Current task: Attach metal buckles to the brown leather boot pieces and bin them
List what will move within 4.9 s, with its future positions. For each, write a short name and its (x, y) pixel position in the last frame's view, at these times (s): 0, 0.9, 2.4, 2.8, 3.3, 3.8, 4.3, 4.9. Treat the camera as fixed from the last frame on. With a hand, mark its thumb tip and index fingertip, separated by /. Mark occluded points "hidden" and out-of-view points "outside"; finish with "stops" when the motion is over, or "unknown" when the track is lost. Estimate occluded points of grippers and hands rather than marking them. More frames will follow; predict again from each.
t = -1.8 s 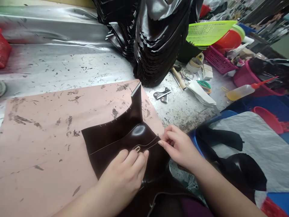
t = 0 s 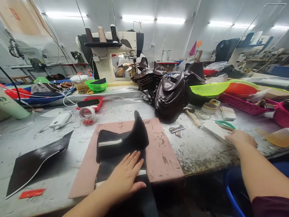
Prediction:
assembled brown leather boot upper: (124, 154) (128, 159) (134, 164) (132, 164) (132, 157) (131, 142) (117, 96) (120, 93)
white reinforcement strip: hidden (132, 153) (130, 159) (128, 159) (135, 153) (135, 146) (117, 94) (122, 91)
small brown leather boot panel: (38, 162) (38, 162) (38, 162) (38, 162) (38, 162) (38, 162) (32, 162) (111, 145)
left hand: (147, 183)/(144, 159) (120, 151)/(118, 146) (108, 164)/(113, 166) (108, 165)/(113, 163) (141, 175)/(147, 155) (100, 169)/(112, 144) (54, 166)/(54, 158) (105, 161)/(113, 149)

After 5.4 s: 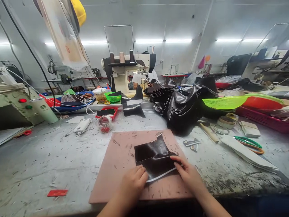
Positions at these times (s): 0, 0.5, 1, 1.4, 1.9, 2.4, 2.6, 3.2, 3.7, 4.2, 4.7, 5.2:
small brown leather boot panel: (155, 158) (155, 158) (154, 158) (154, 158) (156, 149) (158, 158) stops
leather tab with metal buckle: (191, 143) (191, 143) (191, 143) (191, 143) (191, 143) (191, 143) (191, 143) (191, 143) (190, 139) (174, 172) (171, 175) (170, 175)
left hand: (142, 175)/(147, 176) (139, 181)/(145, 181) (138, 181)/(142, 186) (138, 181)/(140, 185) (166, 174)/(161, 161) (177, 186)/(174, 168) (176, 185)/(174, 168) (176, 184)/(174, 167) (175, 183)/(173, 167) (174, 169)/(169, 177) (170, 171)/(162, 183) (173, 172)/(165, 180)
right hand: (174, 162)/(169, 159) (146, 180)/(143, 183) (148, 183)/(144, 186) (152, 179)/(153, 180) (231, 209)/outside (184, 175)/(183, 179) (178, 175)/(178, 179) (226, 206)/outside (191, 140)/(188, 138) (175, 178)/(171, 180) (176, 180)/(169, 181) (175, 181)/(174, 187)

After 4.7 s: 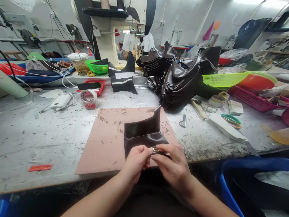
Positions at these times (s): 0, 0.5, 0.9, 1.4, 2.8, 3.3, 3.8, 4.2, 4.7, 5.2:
small brown leather boot panel: (144, 134) (144, 134) (144, 134) (146, 132) (142, 127) (144, 131) (145, 136) stops
leather tab with metal buckle: (156, 150) (155, 150) (148, 144) (152, 144) (151, 140) (152, 143) (152, 147) stops
large brown leather boot piece: (266, 196) (266, 196) (266, 196) (266, 196) (266, 196) outside (225, 191) (152, 193) (141, 185) (141, 186)
left hand: (155, 147)/(147, 157) (158, 148)/(150, 155) (151, 145)/(149, 141) (156, 144)/(152, 143) (151, 139)/(147, 137) unknown
right hand: (161, 155)/(154, 157) (160, 155)/(157, 161) (190, 164)/(185, 167) (185, 167)/(183, 168) (226, 143)/(219, 140) (249, 184)/(250, 183) unknown

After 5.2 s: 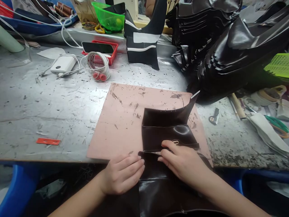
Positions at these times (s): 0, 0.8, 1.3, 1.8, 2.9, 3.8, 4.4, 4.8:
small brown leather boot panel: (168, 128) (168, 128) (168, 128) (167, 127) (168, 127) (166, 126) (165, 126) (162, 126)
large brown leather boot piece: (163, 187) (164, 187) (164, 186) (168, 179) (165, 178) (174, 180) (179, 180) (186, 179)
left hand: (140, 169)/(144, 169) (141, 167)/(145, 167) (142, 170)/(146, 166) (142, 162)/(154, 151) (154, 143)/(159, 144) (159, 159)/(168, 152) (168, 164)/(173, 157) (172, 161)/(182, 154)
right hand: (161, 155)/(165, 159) (161, 154)/(165, 157) (162, 154)/(166, 157) (177, 150)/(179, 152) (175, 148)/(175, 149) (182, 150)/(184, 152) (187, 145)/(190, 149) (197, 146)/(200, 149)

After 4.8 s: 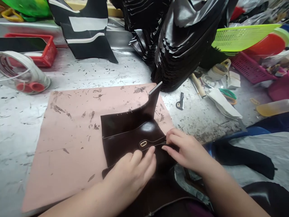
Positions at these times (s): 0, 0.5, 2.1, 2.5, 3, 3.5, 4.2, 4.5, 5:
small brown leather boot panel: (131, 133) (132, 131) (125, 131) (124, 125) (126, 134) (129, 121) (130, 121) (131, 120) (131, 123)
large brown leather boot piece: (160, 187) (164, 179) (146, 184) (135, 179) (138, 198) (124, 183) (132, 182) (126, 180) (125, 183)
white reinforcement strip: hidden hidden (219, 96) (217, 99) (179, 176) (129, 146) (133, 143) (123, 146) (112, 152)
left hand: (145, 171)/(154, 158) (149, 167)/(156, 155) (144, 202)/(148, 188) (148, 199)/(144, 150) outside/(140, 157) (108, 141)/(107, 133) (132, 159)/(139, 145) (111, 178)/(122, 151) (101, 161)/(101, 164)
right hand: (166, 145)/(170, 148) (170, 139)/(175, 146) (224, 103)/(219, 102) (221, 106)/(222, 110) (199, 165)/(190, 163) (154, 132)/(152, 129) (146, 143)/(142, 145) (139, 150)/(129, 140) (113, 150)/(105, 147)

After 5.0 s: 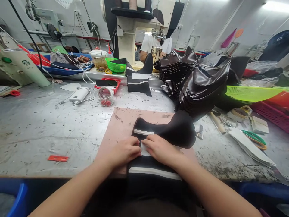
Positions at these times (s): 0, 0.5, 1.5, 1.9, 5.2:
small brown leather boot panel: (163, 133) (163, 132) (154, 131) (142, 71) (152, 50)
large brown leather boot piece: (154, 175) (153, 175) (152, 170) (146, 102) (147, 62)
white reinforcement strip: (147, 149) (146, 149) (150, 144) (146, 83) (149, 53)
left hand: (140, 152)/(138, 155) (138, 154)/(139, 149) (170, 176)/(179, 154) (104, 102)/(107, 96) unknown
right hand: (148, 147)/(143, 145) (147, 144)/(144, 146) (183, 139)/(178, 139) (162, 54)/(161, 54) (240, 126)/(245, 127)

